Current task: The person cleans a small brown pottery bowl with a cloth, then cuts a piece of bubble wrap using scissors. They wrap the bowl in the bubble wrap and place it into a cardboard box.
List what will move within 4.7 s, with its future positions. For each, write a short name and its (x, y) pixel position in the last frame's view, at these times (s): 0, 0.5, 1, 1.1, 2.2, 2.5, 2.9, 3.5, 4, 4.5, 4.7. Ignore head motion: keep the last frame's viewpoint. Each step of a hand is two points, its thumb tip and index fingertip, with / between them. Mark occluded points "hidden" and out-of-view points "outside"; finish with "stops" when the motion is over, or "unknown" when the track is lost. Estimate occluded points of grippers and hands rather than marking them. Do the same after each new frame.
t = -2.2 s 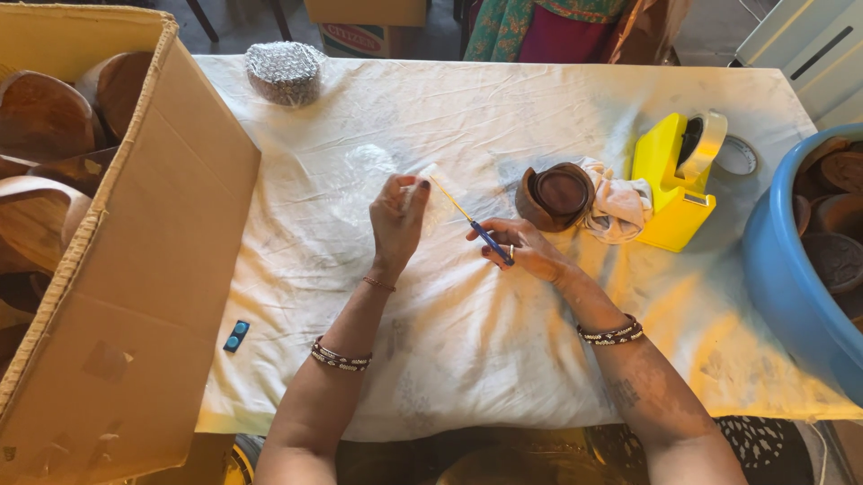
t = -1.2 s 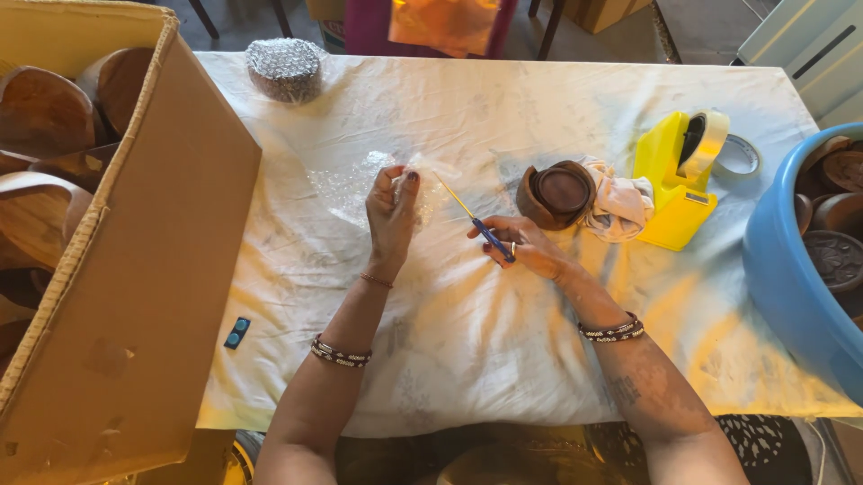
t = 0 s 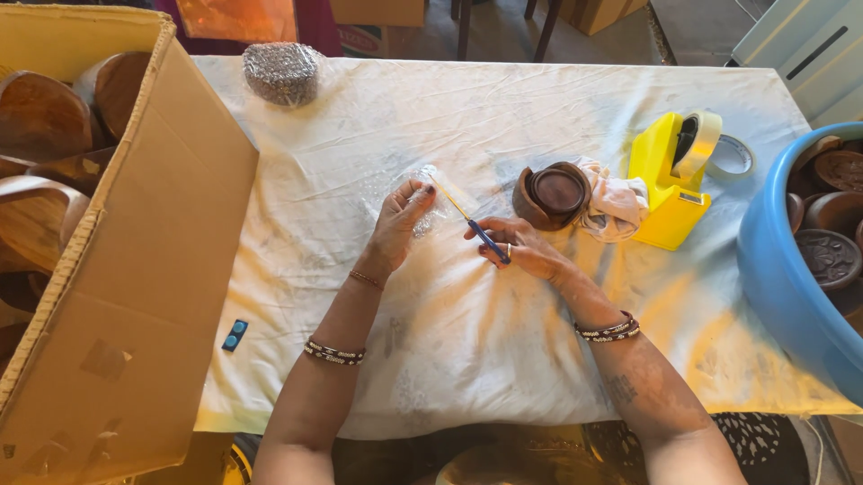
blue-handled scissors: (475, 226) (473, 227) (474, 227) (474, 226) (485, 203) (477, 211) (487, 203) (478, 209) (458, 195) stops
clear bubble wrap sheet: (394, 195) (396, 196) (397, 195) (405, 200) (324, 195) (345, 189) (353, 199) (330, 200) stops
clear plastic offcut strip: hidden hidden hidden hidden (431, 178) (431, 178) (420, 186) (447, 181) (507, 194) stops
left hand: (431, 191)/(436, 189) (430, 190)/(431, 194) (429, 192)/(432, 194) (436, 198)/(438, 200) (401, 178)/(395, 176) (452, 228)/(448, 206) (438, 218)/(436, 201) (458, 225)/(474, 201) (457, 227)/(479, 209) (443, 215)/(450, 185) (441, 217)/(445, 189)
right hand: (480, 251)/(468, 239) (479, 250)/(469, 239) (478, 253)/(468, 241) (479, 251)/(469, 241) (480, 225)/(494, 198) (481, 230)/(489, 203) (490, 226)/(504, 204) (491, 232)/(487, 226) (506, 202)/(506, 206) (503, 206)/(505, 206) (501, 210)/(504, 211)

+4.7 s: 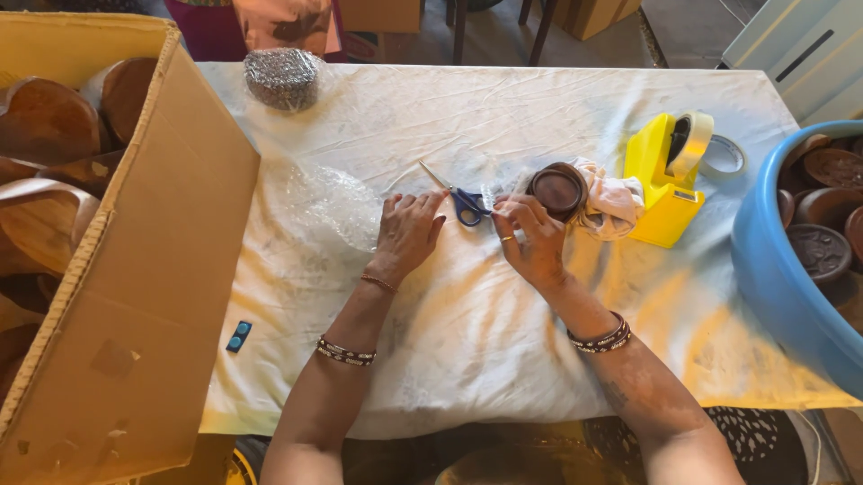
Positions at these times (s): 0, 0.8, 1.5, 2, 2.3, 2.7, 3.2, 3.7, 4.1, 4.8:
blue-handled scissors: (457, 197) (457, 197) (457, 197) (457, 197) (457, 197) (456, 196) (425, 145) (277, 249) stops
clear bubble wrap sheet: (337, 205) (337, 205) (337, 205) (337, 205) (337, 205) (337, 205) (337, 205) (337, 205) (337, 205) (441, 193)
clear plastic offcut strip: (502, 193) (703, 407) (658, 443) hidden hidden hidden hidden hidden hidden hidden
left hand: (441, 218)/(445, 191) (442, 224)/(449, 199) (443, 225)/(450, 200) (440, 217)/(449, 202) (436, 216)/(446, 201) (437, 229)/(457, 219) (437, 234)/(458, 226) (452, 230)/(454, 209) (439, 215)/(460, 184) (450, 214)/(440, 174)
right hand: (500, 210)/(503, 210) (710, 427)/(700, 420) (708, 459)/(696, 454) (659, 476)/(653, 473) (559, 389)/(552, 375) (469, 212)/(464, 187) (429, 164)/(428, 141) (389, 209)/(374, 196) (478, 191)/(466, 188) (492, 206)/(485, 185)

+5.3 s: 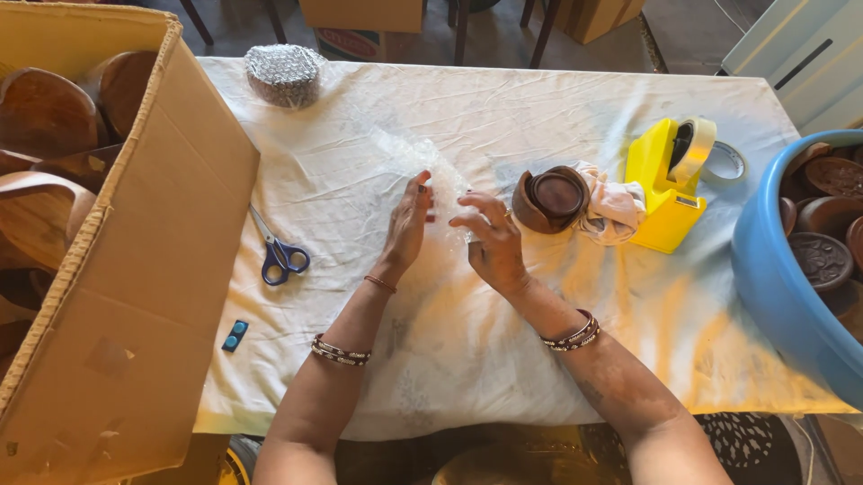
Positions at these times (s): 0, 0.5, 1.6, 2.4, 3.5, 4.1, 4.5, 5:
clear bubble wrap sheet: (429, 182) (424, 179) (430, 178) (438, 168) (421, 175) (418, 186) (413, 188) (389, 198)
left hand: (424, 190)/(428, 174) (442, 197)/(439, 189) (466, 223)/(451, 201) (425, 206)/(436, 198) (392, 185)/(395, 172) (445, 237)/(419, 189) (412, 203)/(405, 181) (427, 217)/(413, 189)
right hand: (482, 236)/(456, 221) (452, 221)/(469, 187) (468, 233)/(465, 220) (475, 221)/(469, 192) (486, 222)/(473, 220) (455, 231)/(452, 212) (438, 247)/(439, 229) (436, 254)/(443, 234)

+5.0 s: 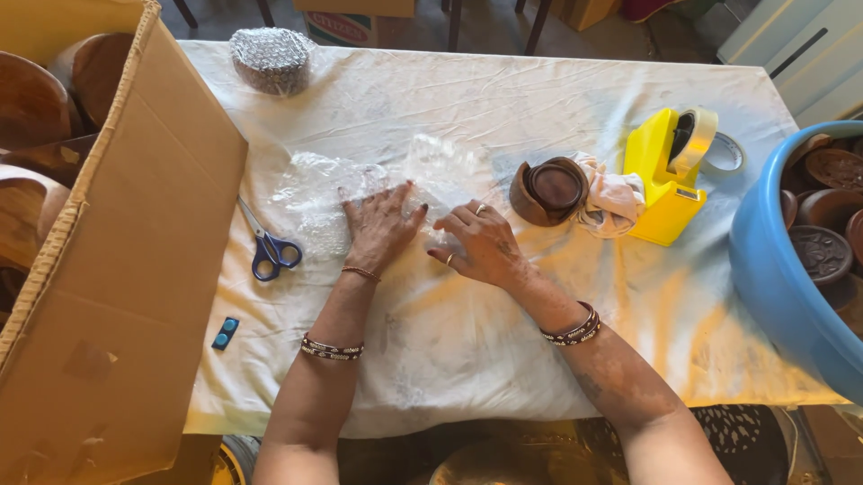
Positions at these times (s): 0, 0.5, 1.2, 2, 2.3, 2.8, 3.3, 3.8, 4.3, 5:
clear bubble wrap sheet: (384, 193) (370, 169) (382, 175) (388, 176) (399, 175) (406, 175) (406, 186) (464, 144) (447, 194) (429, 184)
left hand: (422, 211)/(408, 182) (414, 206)/(415, 177) (447, 247)/(435, 188) (454, 252)/(432, 188) (457, 259)/(432, 188) (458, 272)/(461, 217) (416, 193)/(411, 182) (475, 243)/(468, 221) (414, 179)/(406, 172) (391, 187)/(386, 158)
right hand: (433, 250)/(440, 229) (453, 229)/(453, 224) (466, 223)/(453, 211) (456, 218)/(480, 232) (510, 183)/(518, 200) (463, 223)/(456, 201) (444, 269)/(438, 220) (523, 176)/(495, 177) (509, 187)/(476, 197) (470, 224)/(464, 221)

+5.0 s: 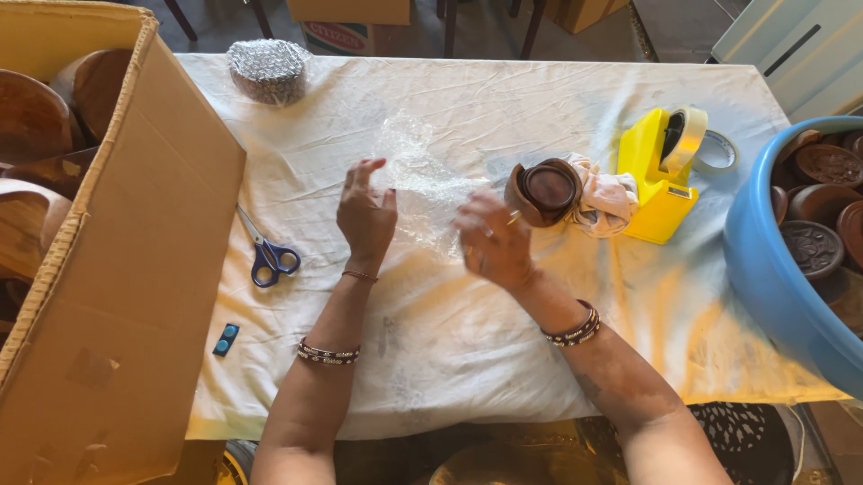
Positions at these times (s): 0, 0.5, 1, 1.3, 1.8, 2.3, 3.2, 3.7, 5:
clear bubble wrap sheet: (425, 186) (412, 187) (405, 198) (410, 202) (402, 198) (390, 196) (401, 199) (407, 200) (410, 199)
left hand: (387, 190)/(382, 162) (357, 184)/(345, 160) (403, 185)/(414, 178) (414, 188)/(410, 159) (382, 183)/(375, 171) (432, 203)/(437, 190) (382, 194)/(359, 175) (415, 201)/(422, 195) (445, 255)/(445, 195)
right hand: (465, 225)/(459, 221) (448, 228)/(462, 176) (434, 250)/(426, 203) (434, 258)/(425, 211) (430, 270)/(417, 224) (434, 246)/(429, 205) (438, 233)/(447, 196) (430, 254)/(427, 229) (442, 251)/(439, 235)

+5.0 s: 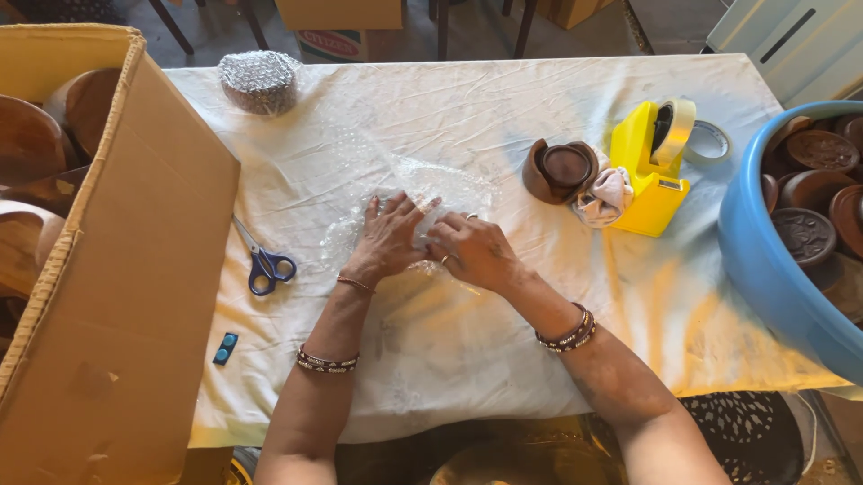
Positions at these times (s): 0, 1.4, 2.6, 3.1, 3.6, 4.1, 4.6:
clear bubble wrap sheet: (402, 202) (414, 181) (394, 203) (397, 193) (404, 188) (434, 177) (442, 186)
left hand: (439, 257)/(437, 197) (491, 150)/(466, 129) (374, 197)/(346, 179) (344, 173)/(336, 178) (369, 194)/(361, 174) (406, 189)/(406, 192) (413, 194)/(408, 197)
right hand: (435, 252)/(431, 236) (424, 275)/(411, 230) (419, 258)/(422, 213) (422, 255)/(421, 213) (429, 238)/(434, 204) (417, 245)/(420, 215) (419, 244)/(430, 234)

